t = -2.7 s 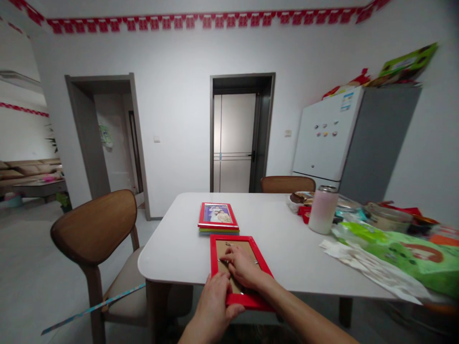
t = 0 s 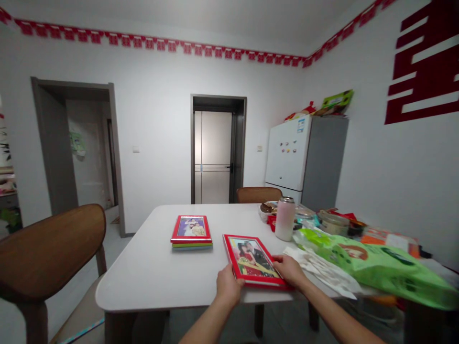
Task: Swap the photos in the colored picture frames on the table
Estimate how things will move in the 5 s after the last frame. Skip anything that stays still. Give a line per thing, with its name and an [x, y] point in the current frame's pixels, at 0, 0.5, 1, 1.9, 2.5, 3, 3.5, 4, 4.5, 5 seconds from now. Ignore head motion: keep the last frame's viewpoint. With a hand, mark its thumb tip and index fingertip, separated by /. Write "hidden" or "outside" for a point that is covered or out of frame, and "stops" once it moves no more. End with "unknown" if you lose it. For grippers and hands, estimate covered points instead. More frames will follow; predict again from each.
red picture frame: [191, 228] [191, 228] [190, 242] [197, 285] [197, 290] [197, 290] [194, 288] [196, 287] stops
purple wedding photo with cream card back: [191, 227] [191, 227] [190, 240] hidden hidden hidden hidden hidden hidden hidden
left hand: [242, 282]/[239, 267] [208, 266]/[201, 256] [179, 252]/[182, 253] [213, 322]/[220, 293] [217, 336]/[218, 303] [193, 338]/[188, 307] [195, 337]/[189, 301] [194, 337]/[191, 294] [194, 338]/[188, 299] [196, 334]/[189, 298]
right hand: [272, 262]/[266, 261] [226, 245]/[226, 240] [188, 261]/[186, 256] [214, 275]/[209, 263] [220, 283]/[213, 281] [212, 272]/[210, 273] [197, 309]/[190, 312] [180, 279]/[178, 282] [193, 261]/[192, 264] [196, 283]/[198, 276]

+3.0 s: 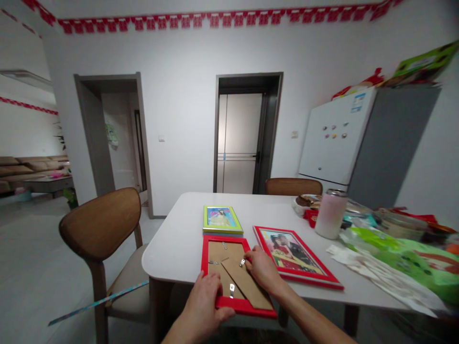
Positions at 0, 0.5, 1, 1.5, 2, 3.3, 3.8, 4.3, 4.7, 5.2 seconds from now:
red picture frame: [232, 273] [231, 271] [232, 271] [233, 272] [234, 271] [236, 269] [243, 265] [244, 263] [242, 269] [241, 270]
brown backing board with matching stand: [232, 272] [231, 271] [231, 269] [231, 271] [231, 269] [185, 263] [180, 264] stops
purple wedding photo with cream card back: hidden hidden hidden hidden hidden [234, 268] [239, 261] [221, 242] [210, 262] [212, 263]
left hand: [234, 316]/[227, 287] [235, 314]/[226, 282] [234, 315]/[229, 276] [235, 315]/[226, 280] [236, 312]/[226, 279] [168, 262]/[167, 250] [223, 269]/[220, 252] [221, 251]/[222, 235] [187, 275]/[188, 263] [194, 280]/[197, 267]
right hand: [248, 259]/[244, 259] [236, 291]/[229, 292] [216, 261]/[214, 263] [226, 246]/[225, 249] [232, 266]/[233, 260] [257, 269]/[254, 266] [262, 258]/[258, 240] [262, 259]/[262, 245] [264, 265]/[262, 257] [261, 264]/[258, 257]

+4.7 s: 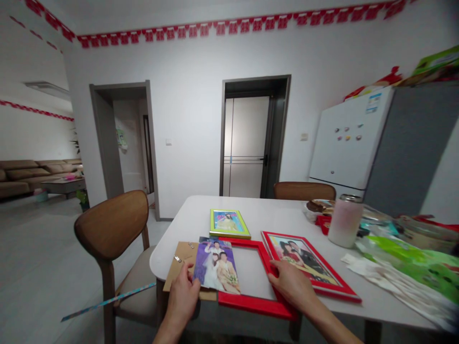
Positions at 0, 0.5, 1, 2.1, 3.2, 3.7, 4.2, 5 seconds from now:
brown backing board with matching stand: [186, 266] [186, 266] [186, 266] [186, 266] [186, 266] [192, 269] [205, 259] [244, 271]
purple wedding photo with cream card back: [217, 266] [219, 267] [218, 265] [250, 268] [246, 270] [245, 269] [248, 270] hidden
left hand: [195, 278]/[196, 266] [202, 284]/[204, 270] [219, 295]/[222, 272] [236, 294]/[232, 270] [255, 309]/[241, 280] [180, 302]/[186, 270] [193, 286]/[199, 264] [246, 305]/[240, 284]
right hand: [273, 271]/[271, 264] [270, 270]/[267, 263] [233, 269]/[228, 259] unknown

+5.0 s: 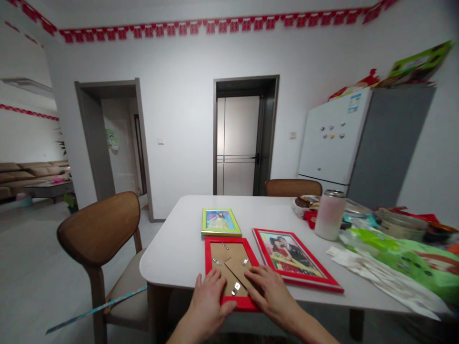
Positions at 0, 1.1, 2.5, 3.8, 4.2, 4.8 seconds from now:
red picture frame: [232, 270] [230, 271] [228, 277] [290, 244] [291, 248] [291, 252]
left hand: [235, 303]/[230, 282] [230, 314]/[223, 286] [227, 327]/[215, 280] [273, 261]/[263, 246] [260, 263]/[248, 246] [212, 244]/[211, 243]
right hand: [250, 283]/[243, 273] [237, 300]/[227, 296] [222, 245]/[225, 250] [311, 244]/[303, 236] unknown

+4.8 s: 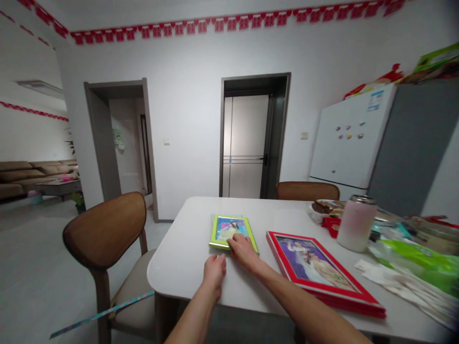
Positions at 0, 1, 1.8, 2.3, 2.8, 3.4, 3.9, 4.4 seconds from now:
lime green picture frame: [232, 233] [246, 287] stops
left hand: [225, 253]/[223, 251] [277, 336]/[284, 313] outside/[242, 320] outside/[240, 315] outside/[239, 324] outside/[237, 323] outside/[237, 319] outside/[237, 315]
right hand: [233, 249]/[228, 243] [272, 288]/[263, 278] [266, 284]/[259, 282] [256, 298]/[246, 293] [245, 308]/[243, 314] [226, 278]/[223, 280] [232, 257]/[233, 260] [241, 266]/[238, 261]

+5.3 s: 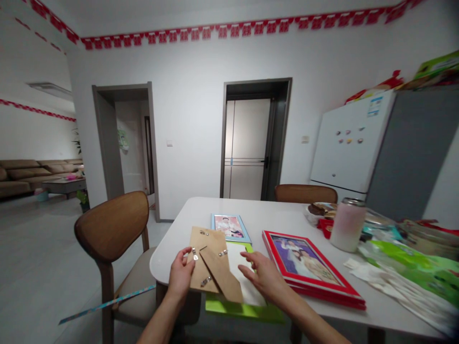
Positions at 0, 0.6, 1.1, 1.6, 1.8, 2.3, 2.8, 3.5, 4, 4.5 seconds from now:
lime green picture frame: [240, 281] [240, 276] [238, 276] [240, 273] [241, 272] [243, 278] stops
tan backing board with darker stand: [212, 262] [181, 266] stops
blue portrait photo with white back: [242, 271] [242, 271] [237, 271] [237, 264] [214, 257] [207, 269] [210, 271] [213, 237] [245, 271] [241, 272]
left hand: [195, 259]/[193, 249] [170, 263]/[170, 254] [249, 303]/[236, 283] [253, 292]/[254, 269] [214, 264]/[215, 246] [186, 281]/[184, 263] [194, 291]/[196, 270] [211, 257]/[213, 246] [220, 282]/[214, 262] [227, 304]/[222, 276]
right hand: [242, 267]/[239, 256] [262, 276]/[260, 259] [261, 278]/[261, 259] [257, 266]/[261, 250] [259, 267]/[260, 250] [263, 279]/[263, 281] [234, 270]/[232, 261] [230, 246]/[226, 247] [259, 263]/[251, 253] [252, 261]/[248, 263]

